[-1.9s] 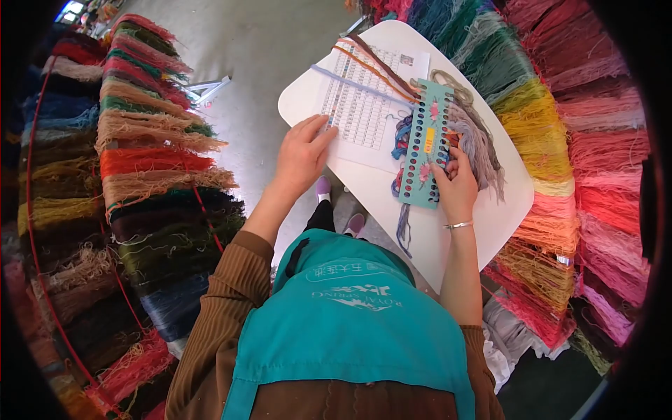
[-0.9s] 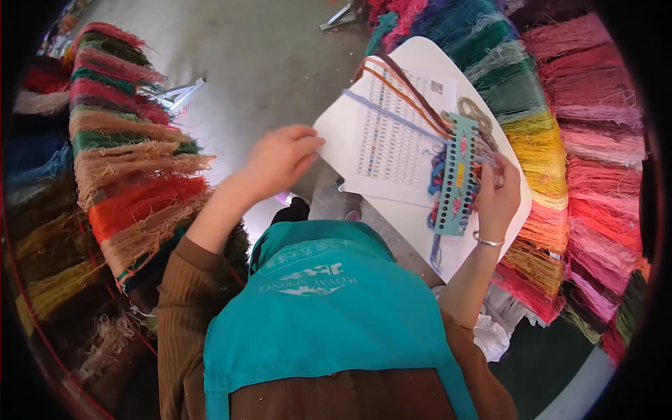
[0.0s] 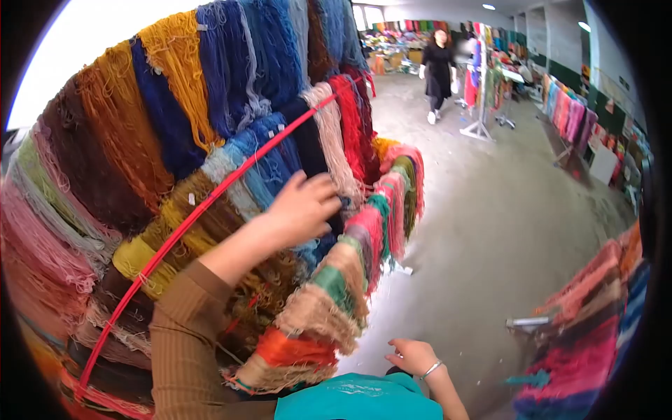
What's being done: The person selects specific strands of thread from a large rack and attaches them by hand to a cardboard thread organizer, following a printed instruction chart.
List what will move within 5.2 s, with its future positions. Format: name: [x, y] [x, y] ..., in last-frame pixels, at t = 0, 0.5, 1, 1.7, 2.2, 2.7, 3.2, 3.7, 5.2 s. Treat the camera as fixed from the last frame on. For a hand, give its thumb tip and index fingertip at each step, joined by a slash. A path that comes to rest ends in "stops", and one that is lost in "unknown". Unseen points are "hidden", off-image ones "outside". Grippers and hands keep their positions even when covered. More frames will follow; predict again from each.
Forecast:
bright blue thread strand: hidden hidden hidden hidden [304, 47] [304, 42] [305, 44] [302, 44] [513, 313]
left hand: [324, 226]/[337, 203] [257, 64]/[257, 49] [259, 13]/outside [261, 14]/outside [251, 17]/outside [264, 12]/outside [268, 12]/outside [300, 5]/outside [504, 319]/[518, 305]
right hand: [389, 357]/[393, 345] [423, 254]/[420, 249] [349, 110]/[347, 109] [301, 44]/[299, 45] [308, 39]/[306, 42] [309, 39]/[308, 39] [309, 39]/[309, 41] [307, 46]/[302, 50] [523, 317]/[519, 317]

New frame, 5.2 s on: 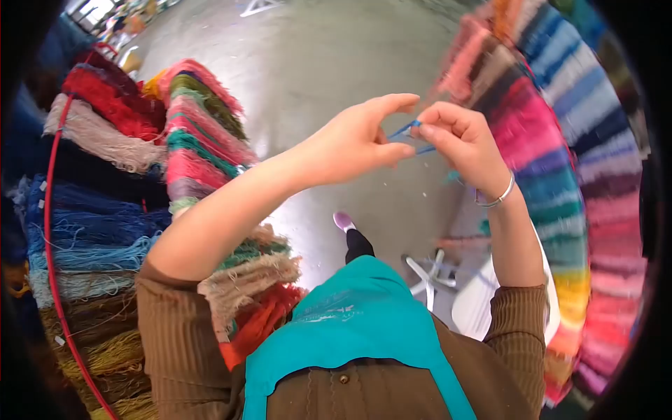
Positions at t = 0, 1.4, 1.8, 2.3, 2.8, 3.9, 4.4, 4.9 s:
bright blue thread strand: [410, 129] [541, 363] [533, 333] [531, 348] [531, 349] [537, 350] [528, 309] [487, 279]
teal thread organizer card: hidden [535, 339] [535, 339] [525, 325] [527, 325] [526, 326] [523, 324] [520, 320]
left hand: [404, 145]/[410, 117] [542, 355]/[546, 351] [537, 333]/[540, 323] [523, 313]/[521, 307] [529, 311]/[528, 308] [531, 314]/[529, 320] [529, 308]/[524, 313] [457, 259]/[455, 267]
right hand: [428, 126]/[422, 130] [553, 363]/[571, 345] [533, 341]/[544, 324] [535, 310]/[534, 306] [534, 311]/[534, 308] [529, 305]/[528, 302] stops

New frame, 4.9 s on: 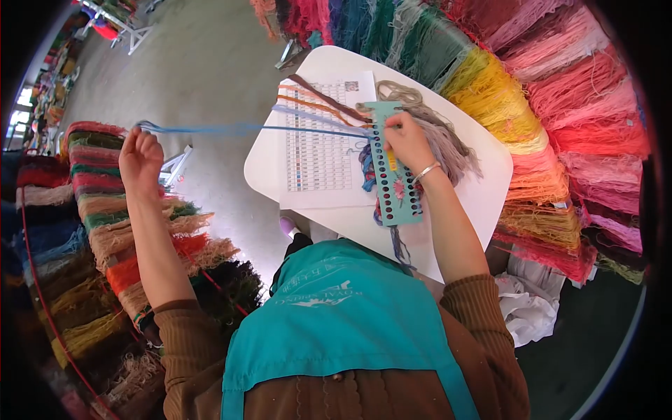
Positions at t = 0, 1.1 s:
bright blue thread strand: [250, 127] [311, 131]
left hand: [137, 130]/[140, 136] [287, 188]/[296, 177]
right hand: [385, 132]/[388, 127] [395, 169]/[411, 151]

